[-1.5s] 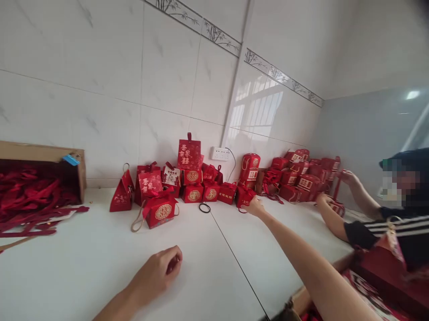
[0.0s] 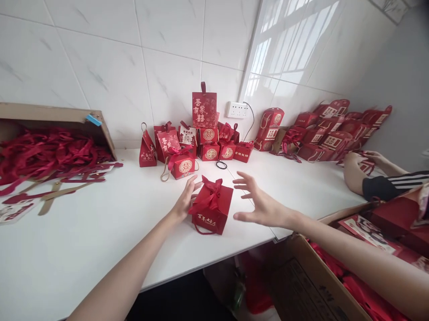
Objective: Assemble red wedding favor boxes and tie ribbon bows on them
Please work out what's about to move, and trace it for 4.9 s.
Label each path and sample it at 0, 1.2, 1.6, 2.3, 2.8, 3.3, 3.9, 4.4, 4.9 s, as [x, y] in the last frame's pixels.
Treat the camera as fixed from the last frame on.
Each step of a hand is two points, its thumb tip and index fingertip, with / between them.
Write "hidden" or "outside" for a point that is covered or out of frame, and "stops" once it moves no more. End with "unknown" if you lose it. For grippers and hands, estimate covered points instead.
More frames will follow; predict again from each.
red favor box with red cord handle: [212, 208] [213, 223] [219, 228] [300, 243] [336, 239] outside hidden outside outside
left hand: [194, 179]/[198, 176] [196, 215]/[192, 209] [198, 215]/[192, 233] [312, 289]/[319, 311] [285, 220]/[280, 236] [367, 300]/[365, 307] [369, 300]/[353, 303] stops
right hand: [233, 215]/[235, 173] [235, 229]/[228, 180] [228, 248]/[216, 185] [290, 259]/[326, 203] [355, 262]/[337, 205] outside unknown

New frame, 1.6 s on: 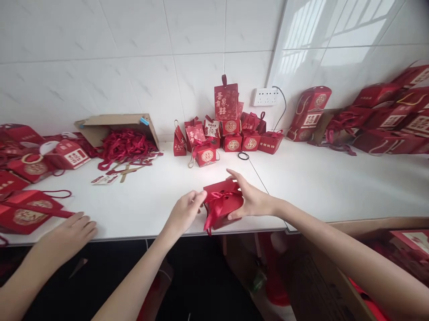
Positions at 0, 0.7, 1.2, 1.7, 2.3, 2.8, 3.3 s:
red favor box with red cord handle: [223, 203] [276, 217] [327, 226] outside hidden hidden hidden
left hand: [206, 190]/[202, 204] [279, 252]/[275, 264] [272, 200]/[265, 213] [378, 304]/[375, 311] [379, 304]/[359, 302] stops
right hand: [228, 219]/[225, 169] [272, 233]/[301, 184] [336, 246]/[342, 195] unknown

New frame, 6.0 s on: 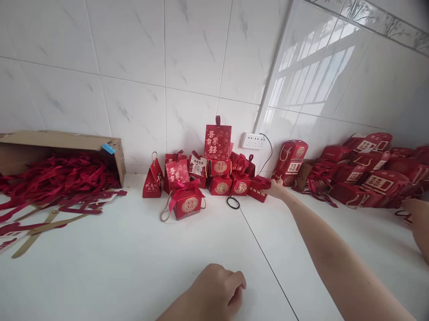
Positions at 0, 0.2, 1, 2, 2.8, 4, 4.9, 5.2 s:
small red favor box with gold lettering: [259, 189] [260, 194] [275, 290] [274, 227] [256, 190] [260, 194] stops
red favor box with tan rope handle: [186, 202] [186, 202] [186, 202] [186, 202] [186, 202] [195, 212] [187, 221] [189, 228]
left hand: [232, 290]/[241, 291] [232, 287]/[242, 290] [234, 288]/[229, 233] [242, 288]/[251, 252] [249, 306]/[258, 270] [176, 213]/[167, 199] [184, 222]/[173, 209] [189, 231]/[176, 211]

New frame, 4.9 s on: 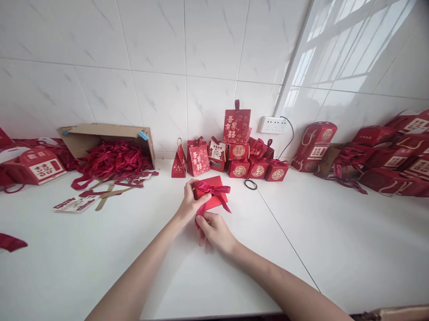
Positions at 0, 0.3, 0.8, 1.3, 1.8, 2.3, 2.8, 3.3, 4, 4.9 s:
red favor box with tan rope handle: [210, 193] [213, 199] [213, 199] [210, 197] [211, 195] [215, 197] [216, 198] [217, 198] stops
left hand: [209, 192]/[199, 182] [214, 199]/[202, 184] [215, 198]/[202, 184] [212, 196]/[199, 185] [214, 195]/[200, 184] [218, 198]/[204, 184] [211, 192]/[208, 187] [204, 190]/[201, 199] [205, 191]/[200, 201] [207, 191]/[201, 199]
right hand: [195, 217]/[199, 228] [196, 234]/[199, 242] [203, 246]/[205, 255] [219, 206]/[221, 221] [224, 212]/[232, 217] [231, 216]/[237, 217] [225, 193]/[230, 200] [227, 188]/[232, 197] [230, 187]/[235, 197] [219, 214]/[228, 176]

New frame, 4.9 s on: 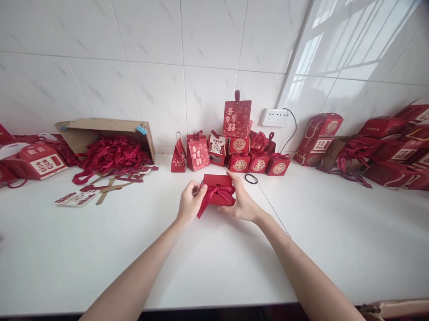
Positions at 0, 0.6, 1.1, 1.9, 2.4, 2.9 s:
red favor box with tan rope handle: [219, 191] [224, 185] [224, 183] [216, 190] stops
left hand: [205, 185]/[200, 193] [208, 191]/[208, 194] [202, 204]/[206, 205] [204, 185]/[203, 186] [216, 209]/[225, 209] [200, 189]/[202, 186]
right hand: [217, 208]/[227, 170] [220, 200]/[233, 168] [221, 197]/[235, 167] [214, 208]/[226, 171] stops

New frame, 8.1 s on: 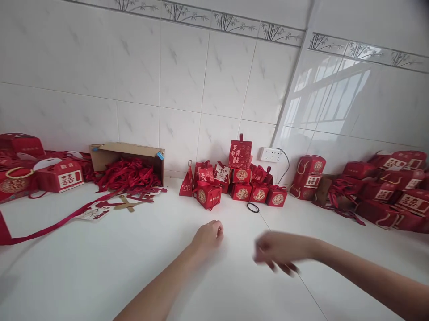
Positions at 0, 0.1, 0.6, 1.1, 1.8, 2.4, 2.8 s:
red favor box with red cord handle: [208, 195] [208, 195] [216, 199] [219, 218] [225, 215] stops
left hand: [218, 232]/[223, 235] [219, 233]/[223, 236] [188, 201]/[188, 199] [217, 211]/[205, 197] unknown
right hand: [235, 236]/[237, 232] [214, 213]/[220, 200] [217, 209]/[224, 182] [237, 211]/[236, 194] [235, 210]/[237, 200] [235, 203]/[239, 216] [237, 202]/[240, 215]

